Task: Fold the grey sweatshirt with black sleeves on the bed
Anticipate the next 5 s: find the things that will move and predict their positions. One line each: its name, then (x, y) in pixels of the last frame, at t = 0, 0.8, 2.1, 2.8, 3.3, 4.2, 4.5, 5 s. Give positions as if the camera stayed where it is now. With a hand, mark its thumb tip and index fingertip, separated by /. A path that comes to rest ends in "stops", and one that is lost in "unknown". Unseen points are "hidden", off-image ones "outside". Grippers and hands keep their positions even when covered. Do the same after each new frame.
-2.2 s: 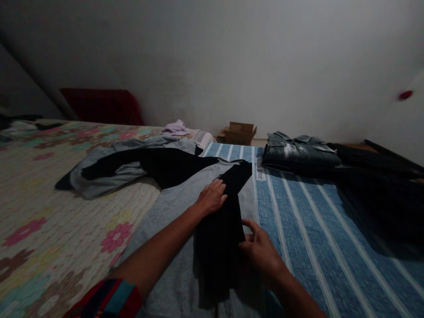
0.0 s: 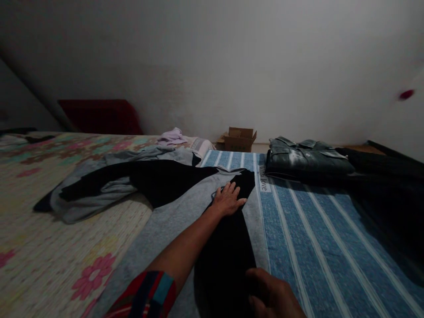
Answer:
grey sweatshirt with black sleeves: (195, 230) (194, 257) (191, 240) (193, 233) (196, 238) (194, 262) stops
left hand: (245, 198)/(238, 188) (251, 245)/(243, 222) (235, 250)/(240, 225) (249, 222)/(243, 204) (250, 219)/(245, 202) outside outside outside
right hand: (251, 303)/(241, 279) (250, 299)/(248, 274) (220, 311)/(231, 261) outside/(226, 269) (230, 316)/(233, 273) outside outside outside

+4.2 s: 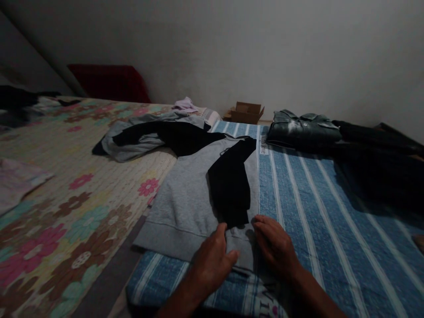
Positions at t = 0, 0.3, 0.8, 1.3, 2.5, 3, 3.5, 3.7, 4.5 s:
grey sweatshirt with black sleeves: (207, 182) (207, 182) (207, 184) (208, 183) (206, 184) (204, 182) (205, 180) (208, 179) (214, 174)
left hand: (236, 251)/(229, 227) (229, 251)/(226, 237) (225, 256)/(222, 255) (223, 265)/(224, 260) (230, 271)/(235, 272) (225, 272)/(233, 270) (227, 271)/(238, 271) (232, 259)/(240, 267) (241, 262)/(240, 267)
right hand: (261, 234)/(252, 227) (257, 246)/(248, 240) (253, 268)/(246, 259) (260, 271)/(251, 262) (255, 275)/(255, 283) unknown

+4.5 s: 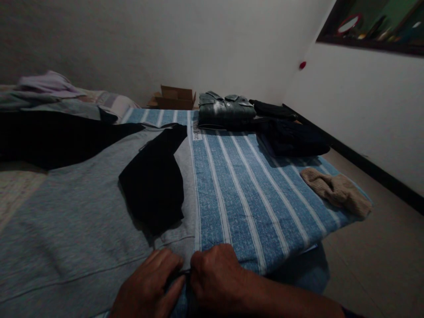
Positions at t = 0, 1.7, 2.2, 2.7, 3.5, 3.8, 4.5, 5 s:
grey sweatshirt with black sleeves: (116, 185) (113, 196) (104, 197) (92, 199) (106, 205) (109, 205) (104, 195) (115, 197)
right hand: (192, 278)/(198, 278) (158, 293)/(172, 290) unknown

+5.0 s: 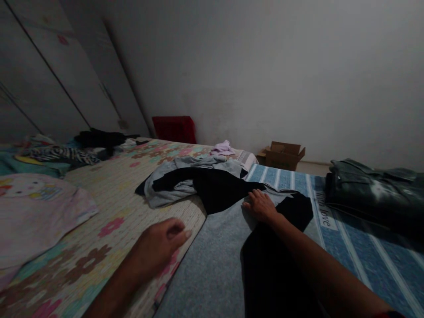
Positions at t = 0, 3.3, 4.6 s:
grey sweatshirt with black sleeves: (237, 243) (267, 243) (273, 256)
left hand: (190, 234)/(186, 237) (279, 245)/(280, 240) (275, 256)/(287, 238)
right hand: (244, 204)/(248, 196) (272, 214)/(269, 204) (303, 238)/(296, 223)

